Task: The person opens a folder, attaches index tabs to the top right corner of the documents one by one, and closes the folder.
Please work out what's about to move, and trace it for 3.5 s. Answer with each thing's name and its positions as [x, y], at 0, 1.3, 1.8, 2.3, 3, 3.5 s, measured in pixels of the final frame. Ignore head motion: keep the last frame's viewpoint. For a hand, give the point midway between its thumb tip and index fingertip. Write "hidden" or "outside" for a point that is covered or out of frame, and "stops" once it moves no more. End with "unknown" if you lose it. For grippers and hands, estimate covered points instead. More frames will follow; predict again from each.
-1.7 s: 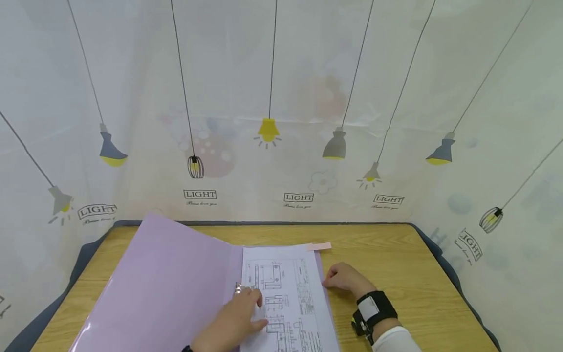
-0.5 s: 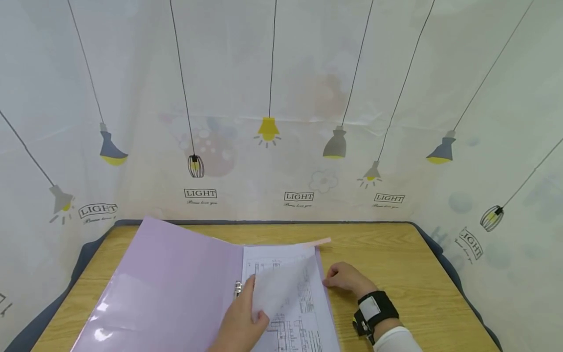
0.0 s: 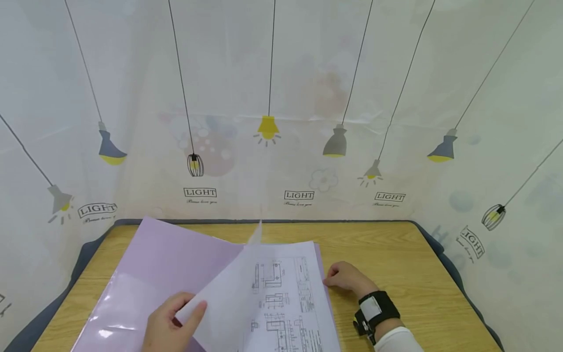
white technical drawing sheet with pink tab: [229, 298] hidden hidden [201, 292] stops

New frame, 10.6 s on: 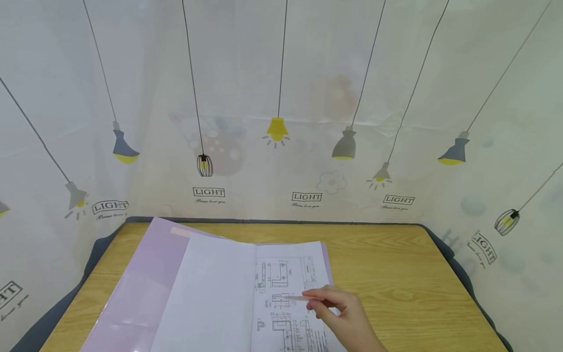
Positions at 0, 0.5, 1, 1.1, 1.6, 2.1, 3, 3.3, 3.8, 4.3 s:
pink index tab: [301, 298] [302, 302] [307, 298] [310, 297] [311, 297] [309, 292] [317, 244] [316, 249] stops
right hand: [306, 293] [307, 292] [311, 289] [312, 289] [310, 290] [312, 284] [318, 237] [316, 241] stops

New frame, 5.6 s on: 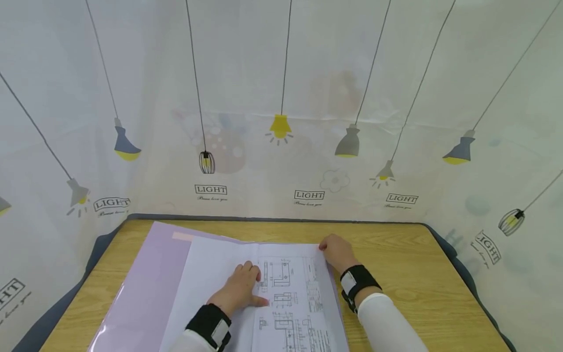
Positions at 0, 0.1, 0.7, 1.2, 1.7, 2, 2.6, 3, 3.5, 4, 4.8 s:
left hand: [266, 287] [266, 287] [275, 282] [308, 262] [313, 258] [313, 254] [315, 254] [314, 255] [311, 257] [277, 271] [256, 289]
right hand: [322, 245] [323, 247] [325, 249] [324, 249] [324, 248] [323, 248] [322, 245] [335, 250] stops

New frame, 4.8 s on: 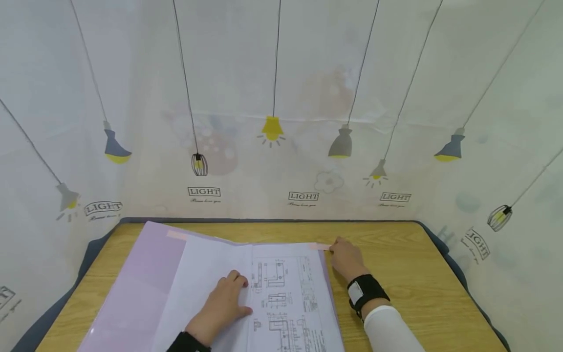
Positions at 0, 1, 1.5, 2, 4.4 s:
white technical drawing sheet: [290, 297] [290, 297] [290, 297] [290, 296] [206, 293]
pink index tab: [321, 246] [322, 244] [322, 244] [322, 244] [175, 233]
left hand: [253, 294] [253, 293] [256, 293] [302, 343] [205, 319]
right hand: [330, 249] [330, 269] [330, 273] stops

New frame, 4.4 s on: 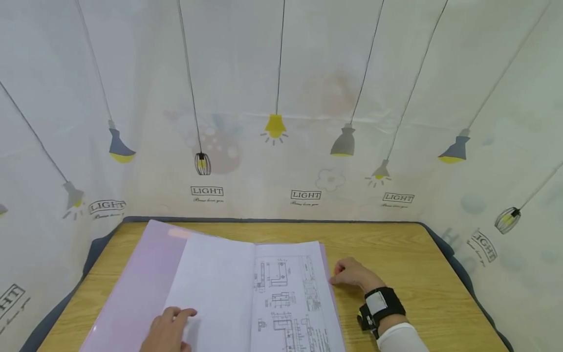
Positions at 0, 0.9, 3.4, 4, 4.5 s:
left hand: [207, 318] [258, 291] [264, 304] [277, 325] [275, 322]
right hand: [333, 274] [332, 273] outside [289, 328] [285, 328]

